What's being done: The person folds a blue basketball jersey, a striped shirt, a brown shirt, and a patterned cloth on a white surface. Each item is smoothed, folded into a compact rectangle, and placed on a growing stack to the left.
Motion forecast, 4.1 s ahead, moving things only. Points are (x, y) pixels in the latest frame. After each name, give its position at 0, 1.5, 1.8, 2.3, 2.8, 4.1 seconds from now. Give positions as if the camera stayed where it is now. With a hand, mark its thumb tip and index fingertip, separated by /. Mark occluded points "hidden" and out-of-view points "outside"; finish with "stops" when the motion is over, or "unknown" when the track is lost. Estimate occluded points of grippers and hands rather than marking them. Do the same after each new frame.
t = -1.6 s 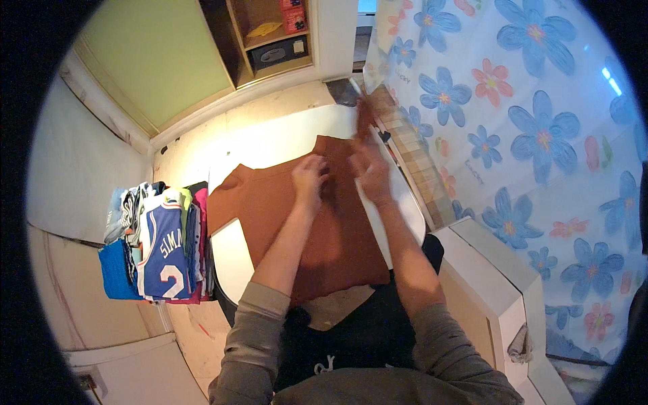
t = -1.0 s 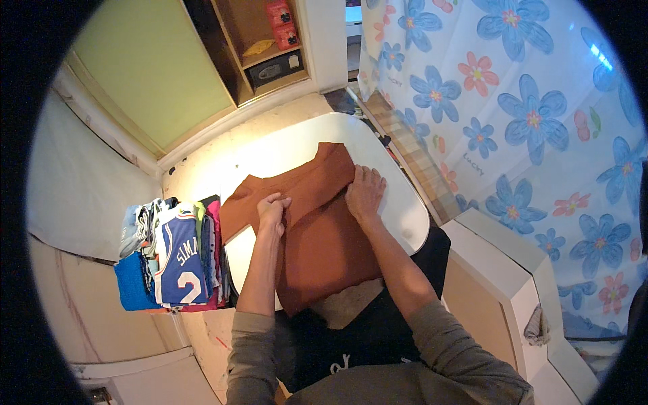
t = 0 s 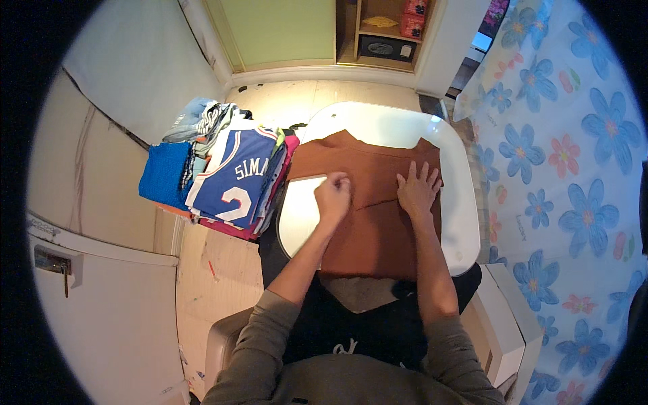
brown long-sleeved shirt: (375, 206) (378, 207) (376, 205) (378, 207) (383, 210) (379, 239)
left hand: (344, 182)/(342, 176) (365, 189)/(365, 177) (348, 159)/(343, 146) (357, 171)/(351, 156) (328, 201)/(321, 191) (301, 256)/(306, 254)
right hand: (400, 175)/(414, 163) (400, 180)/(418, 174) (413, 186)/(426, 178) (415, 205)/(419, 200) (437, 229)/(446, 228) (452, 249)/(449, 244)

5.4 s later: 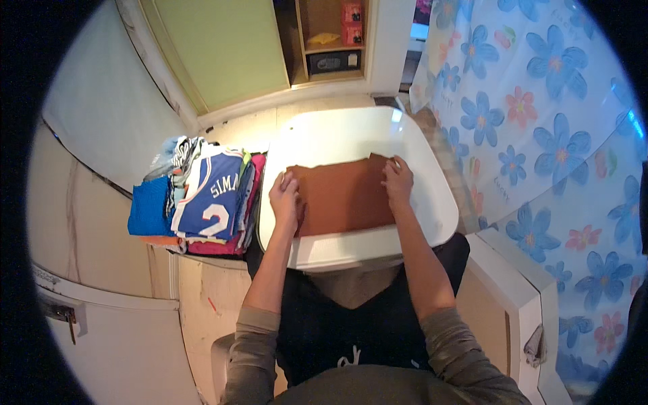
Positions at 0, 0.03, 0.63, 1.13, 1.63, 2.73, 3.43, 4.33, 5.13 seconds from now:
brown long-sleeved shirt: (341, 196) (339, 196) (344, 198) (344, 202) (339, 202) (309, 205) (304, 204) (218, 176) (201, 192)
left hand: (293, 178)/(287, 171) (300, 182)/(294, 173) (330, 207)/(323, 193) (338, 210)/(330, 196) (339, 211)/(334, 197) (288, 217)/(288, 212) (298, 218)/(283, 211) (205, 159)/(199, 150) (205, 200)/(200, 191)
right hand: (385, 165)/(396, 152) (375, 170)/(385, 154) (337, 202)/(345, 185) (395, 200)/(410, 194) (388, 198)/(399, 196) (293, 225)/(294, 218) (316, 219)/(319, 204) (237, 173)/(257, 144) (231, 224)/(231, 203)

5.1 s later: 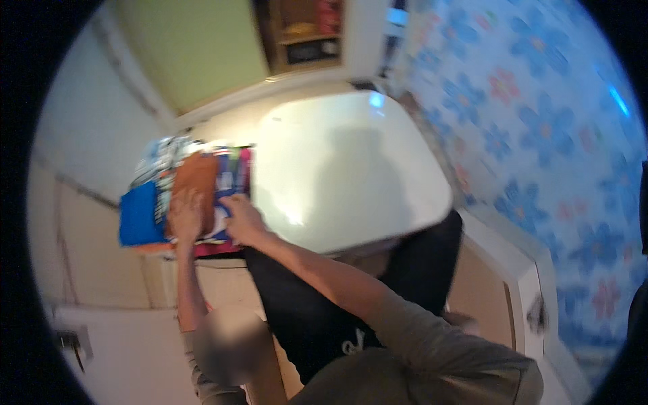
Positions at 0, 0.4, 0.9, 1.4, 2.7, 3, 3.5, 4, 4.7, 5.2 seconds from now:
gray striped cloth: (537, 312) (537, 312) (537, 312) (543, 327) (365, 191) (364, 188) (379, 198) (358, 208) (386, 217) (361, 207)
left hand: (199, 196)/(193, 187) (191, 196)/(186, 186) (256, 170)/(253, 152) (443, 244)/(444, 235) (330, 202)/(323, 190) (341, 188)/(336, 167) (336, 186)/(340, 186) (325, 209)/(335, 203) (344, 212)/(320, 185) (333, 184)/(342, 178)
right hand: (229, 218)/(226, 197) (264, 241)/(261, 224) (322, 216)/(321, 207) (540, 292)/(541, 289) (371, 201)/(381, 182) (371, 203)/(378, 191) (398, 181)/(386, 178) (386, 181)/(366, 186) (380, 193)/(371, 185) (372, 197)/(364, 173)

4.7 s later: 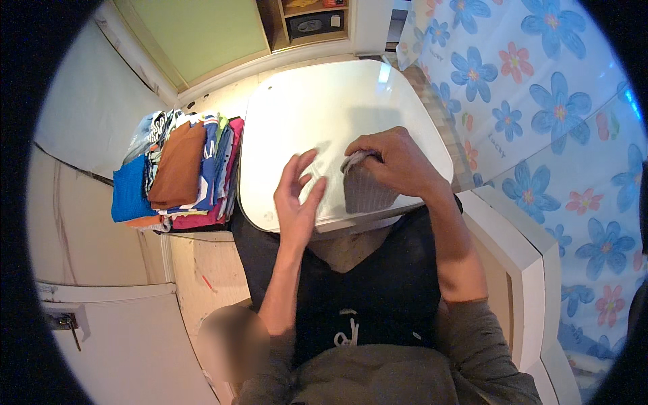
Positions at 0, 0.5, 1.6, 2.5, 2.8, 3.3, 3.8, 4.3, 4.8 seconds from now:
gray striped cloth: (367, 185) (339, 173) (322, 186) (324, 186) (324, 182) (324, 184) (323, 186) (320, 185) (318, 183)
left hand: (324, 181)/(299, 152) (309, 150)/(321, 143) (281, 191)/(268, 175) (308, 188)/(305, 177) (309, 185)/(302, 173) (314, 187)/(307, 173) (342, 188)/(337, 173) (327, 188)/(325, 169) (307, 190)/(297, 173)
right hand: (363, 159)/(353, 150) (353, 164)/(349, 139) (374, 157)/(378, 148) (355, 156)/(363, 157) (357, 152)/(365, 154) (354, 157)/(361, 158) (363, 163)/(368, 152) (322, 181)/(328, 161) (329, 179)/(339, 155)

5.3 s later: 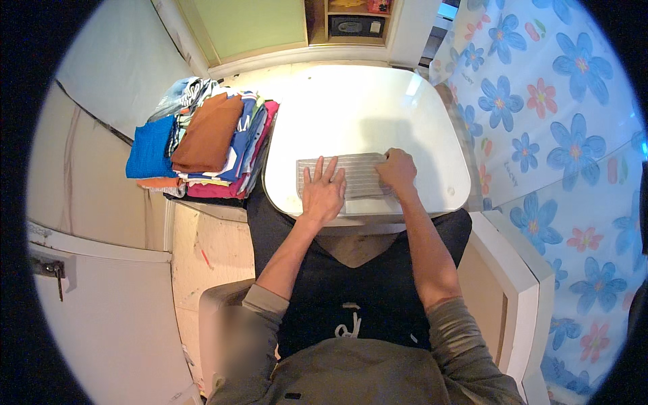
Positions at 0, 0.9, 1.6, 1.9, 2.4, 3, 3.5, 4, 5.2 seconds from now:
gray striped cloth: (347, 176) (335, 175) (331, 181) (331, 183) (330, 182) (363, 184) (406, 181) (454, 180) (281, 172)
left hand: (343, 183)/(341, 169) (353, 193)/(344, 160) (309, 183)/(305, 180) (306, 182)/(304, 179) (294, 174)/(286, 171) (308, 162)/(300, 154) (335, 176)/(329, 167) (334, 177)/(328, 167) (267, 184)/(269, 179)
right hand: (379, 165)/(389, 156) (334, 159)/(341, 149) (315, 171)/(322, 160) (311, 174)/(317, 167) (304, 185)/(313, 161) (336, 188)/(346, 165) (382, 175)/(398, 159) (438, 171)/(450, 161) (274, 189)/(264, 175)

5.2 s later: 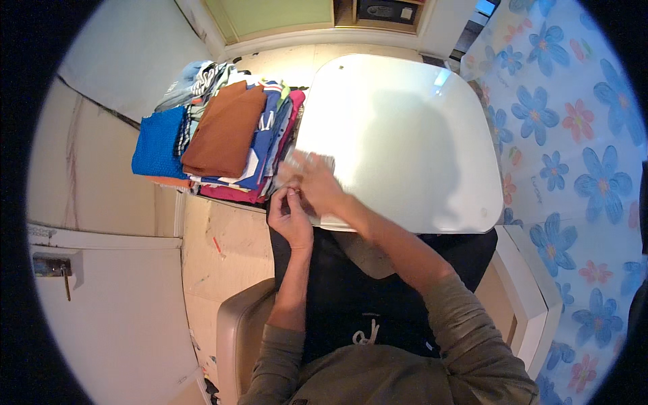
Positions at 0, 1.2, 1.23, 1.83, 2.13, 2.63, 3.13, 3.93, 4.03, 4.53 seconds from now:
gray striped cloth: (307, 172) (396, 175) (400, 174) (432, 177) (486, 193) (436, 209) (482, 184) (423, 130) (459, 133) (456, 112)
left hand: (293, 188)/(294, 183) (360, 155)/(357, 151) (363, 155)/(360, 151) (377, 161)/(376, 156) (378, 159)/(377, 155) (381, 160)/(380, 156) (425, 155)/(424, 149) (389, 112)/(387, 111) (397, 115)/(394, 112) (397, 114)/(393, 112)
right hand: (298, 190)/(287, 173) (377, 182)/(381, 160) (383, 180)/(387, 159) (411, 181)/(419, 163) (470, 189)/(482, 177) (415, 209)/(430, 192) (466, 178)/(479, 167) (411, 137)/(413, 119) (442, 133)/(447, 119) (438, 111)/(445, 99)

